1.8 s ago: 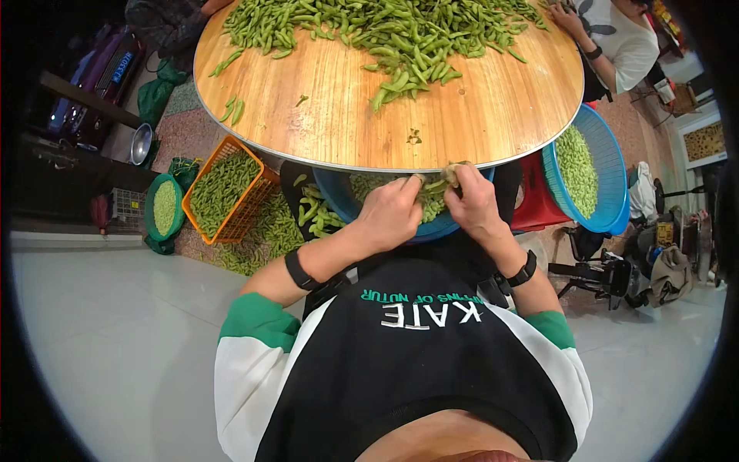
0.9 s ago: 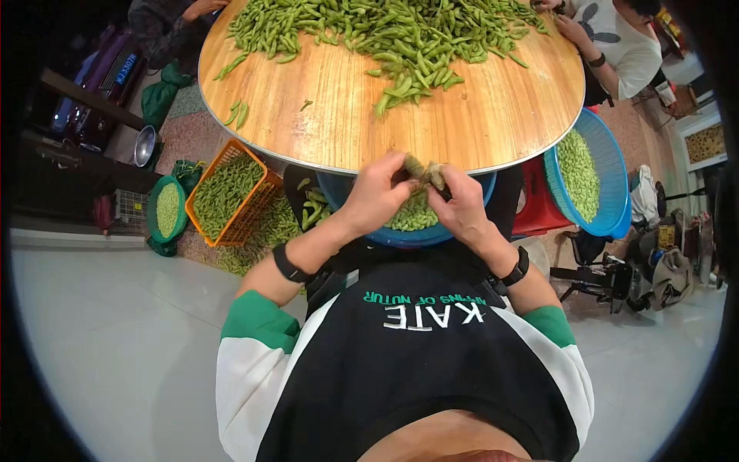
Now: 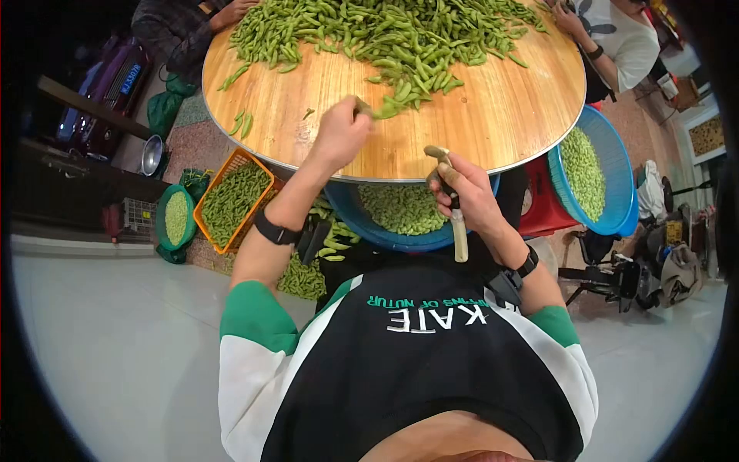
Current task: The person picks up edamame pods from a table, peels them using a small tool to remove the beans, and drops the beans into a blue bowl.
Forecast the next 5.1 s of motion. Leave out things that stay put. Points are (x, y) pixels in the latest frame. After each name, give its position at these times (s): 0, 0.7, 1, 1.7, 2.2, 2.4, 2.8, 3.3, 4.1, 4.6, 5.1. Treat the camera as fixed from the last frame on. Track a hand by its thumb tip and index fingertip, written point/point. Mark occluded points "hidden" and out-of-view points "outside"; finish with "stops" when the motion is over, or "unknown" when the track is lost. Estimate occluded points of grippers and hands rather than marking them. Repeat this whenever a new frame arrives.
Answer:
small knife with cream handle: (457, 222) (453, 223) (460, 230) (459, 237) (459, 208) (450, 190) (447, 202) (456, 196) (448, 215) stops
green edamame pod: (374, 113) (429, 148) (433, 154) (432, 155) (432, 163) (430, 177) hidden hidden hidden hidden hidden
green edamame pod: hidden hidden hidden hidden hidden hidden hidden (394, 100) (422, 146) (424, 151) (430, 154)
left hand: (369, 113)/(365, 114) (417, 157)/(424, 154) (416, 154)/(431, 150) (424, 171)/(419, 167) (419, 176)/(417, 174) (423, 191)/(421, 187) (317, 198)/(323, 191) (399, 99)/(380, 95) (414, 153)/(421, 152) (416, 153)/(422, 154) (424, 161)/(421, 160)
right hand: (443, 167)/(427, 153) (445, 167)/(428, 161) (451, 167)/(437, 164) (452, 174)/(436, 163) (438, 174)/(441, 152) (438, 180)/(440, 159) (438, 200)/(441, 187) (435, 192)/(438, 178) (435, 165)/(420, 146) (435, 167)/(421, 150) (435, 166)/(431, 151)

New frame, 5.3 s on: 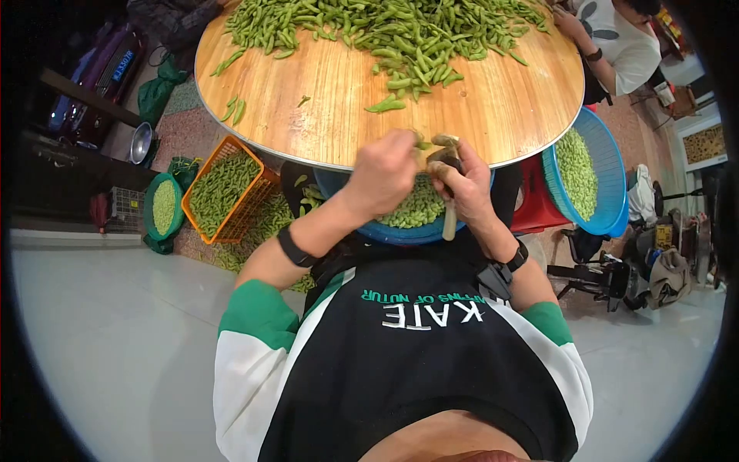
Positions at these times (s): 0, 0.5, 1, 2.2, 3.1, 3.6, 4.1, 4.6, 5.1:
small knife with cream handle: (449, 207) (454, 188) (456, 209) (454, 209) (444, 190) (461, 213) (452, 213) (453, 213) (467, 208)
green edamame pod: (391, 106) (391, 106) (412, 130) (429, 154) (384, 183) hidden hidden hidden hidden
green edamame pod: (379, 106) (379, 106) (379, 106) (379, 106) (379, 106) (377, 96) (436, 143) (433, 152) (374, 158)
left hand: (412, 157)/(411, 157) (346, 119)/(353, 111) (400, 131)/(399, 134) (420, 147)/(423, 151) (376, 186)/(373, 186) (369, 95)/(373, 89) (426, 153)/(427, 149) (422, 152)/(426, 152) (363, 160)/(361, 159)
right hand: (436, 163)/(434, 143) (436, 185)/(435, 167) (447, 156)/(432, 140) (439, 172)/(426, 157) (428, 187)/(433, 175) (438, 181)/(430, 161) (446, 165)/(427, 144) (440, 172)/(427, 155) (462, 165)/(454, 153)

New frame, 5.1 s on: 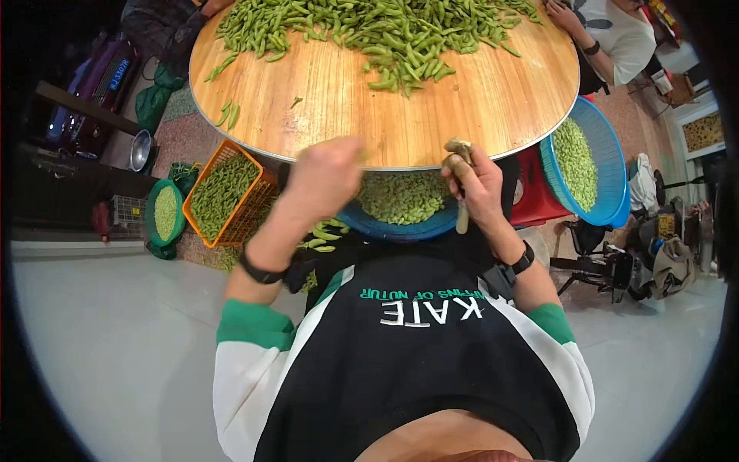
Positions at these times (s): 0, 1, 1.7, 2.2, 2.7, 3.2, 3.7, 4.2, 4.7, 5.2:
small knife with cream handle: (462, 202) (449, 208) (451, 211) (457, 223) (446, 216) (445, 172) (465, 199) (470, 204) (457, 211) hidden
green edamame pod: (380, 85) (427, 132) (431, 140) (430, 150) (426, 139) (434, 144) (438, 150) (445, 143) (417, 162) hidden
left hand: (354, 158)/(352, 157) (419, 141)/(418, 142) (419, 144)/(420, 143) (414, 159)/(420, 149) (425, 142)/(423, 151) (431, 140)/(434, 147) (417, 162)/(430, 154) (407, 231)/(396, 231) (396, 194)/(393, 184) (300, 186)/(297, 184)
right hand: (455, 159)/(447, 147) (442, 152)/(423, 143) (444, 154)/(425, 139) (444, 158)/(432, 155) (440, 158)/(431, 156) (440, 167)/(436, 155) (451, 165)/(443, 149) (452, 160)/(443, 140) (432, 175)/(417, 154) (417, 215)/(412, 203)

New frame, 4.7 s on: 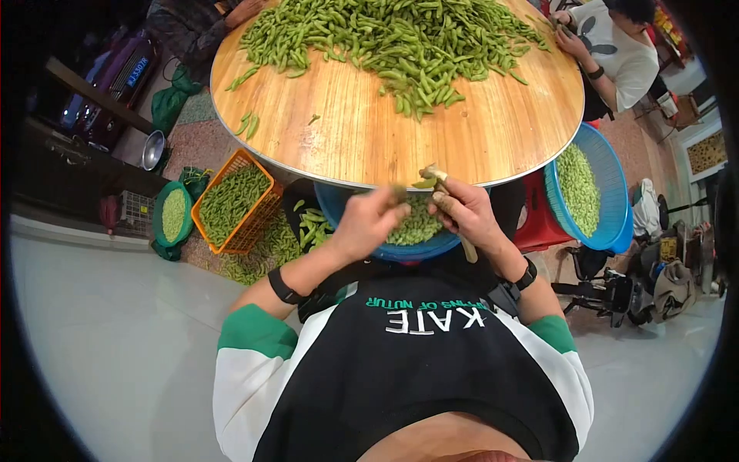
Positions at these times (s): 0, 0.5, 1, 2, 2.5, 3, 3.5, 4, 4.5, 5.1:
small knife with cream handle: (460, 231) hidden hidden (457, 210) (464, 216) (459, 227) (464, 230) (469, 219) (471, 233) (452, 225)
green edamame pod: hidden hidden (394, 76) (440, 159) (439, 176) (435, 178) (434, 188) (339, 169) hidden hidden
left hand: (404, 212)/(401, 203) (314, 199)/(311, 197) (392, 81)/(393, 74) (440, 163)/(438, 160) (437, 182)/(439, 174) (427, 189)/(431, 176) (421, 195)/(428, 188) (330, 169)/(330, 167) (331, 88)/(340, 85) (415, 148)/(415, 144)
right hand: (438, 196)/(425, 176) (422, 234)/(418, 223) (418, 240)/(423, 236) (438, 178)/(442, 166) (448, 185)/(448, 185) (444, 185)/(440, 188) (443, 198)/(442, 197) (445, 203)/(442, 193) (457, 196)/(446, 186) (448, 174)/(434, 160)

